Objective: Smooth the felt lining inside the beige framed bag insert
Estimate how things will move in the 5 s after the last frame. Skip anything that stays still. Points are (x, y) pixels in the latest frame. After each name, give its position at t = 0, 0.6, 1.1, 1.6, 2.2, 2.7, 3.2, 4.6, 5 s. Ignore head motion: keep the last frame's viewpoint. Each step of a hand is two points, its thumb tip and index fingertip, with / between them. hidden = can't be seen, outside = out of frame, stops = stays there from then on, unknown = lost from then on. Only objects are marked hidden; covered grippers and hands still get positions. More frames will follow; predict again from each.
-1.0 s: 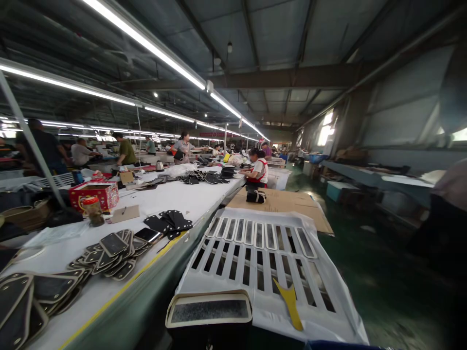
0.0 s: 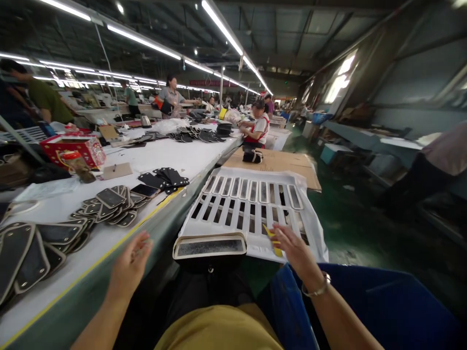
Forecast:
left hand: (149, 242)/(144, 234) (176, 247)/(171, 260) (176, 242)/(171, 254) (180, 241)/(174, 245) (174, 244)/(171, 253) (177, 241)/(174, 251) (175, 238)/(176, 252) (173, 232)/(177, 251) (178, 241)/(172, 252)
right hand: (278, 230)/(272, 227) (238, 242)/(243, 253) (247, 247)/(241, 249) (244, 245)/(240, 248) (245, 244)/(242, 245) (243, 237)/(243, 250) (246, 245)/(244, 249) stops

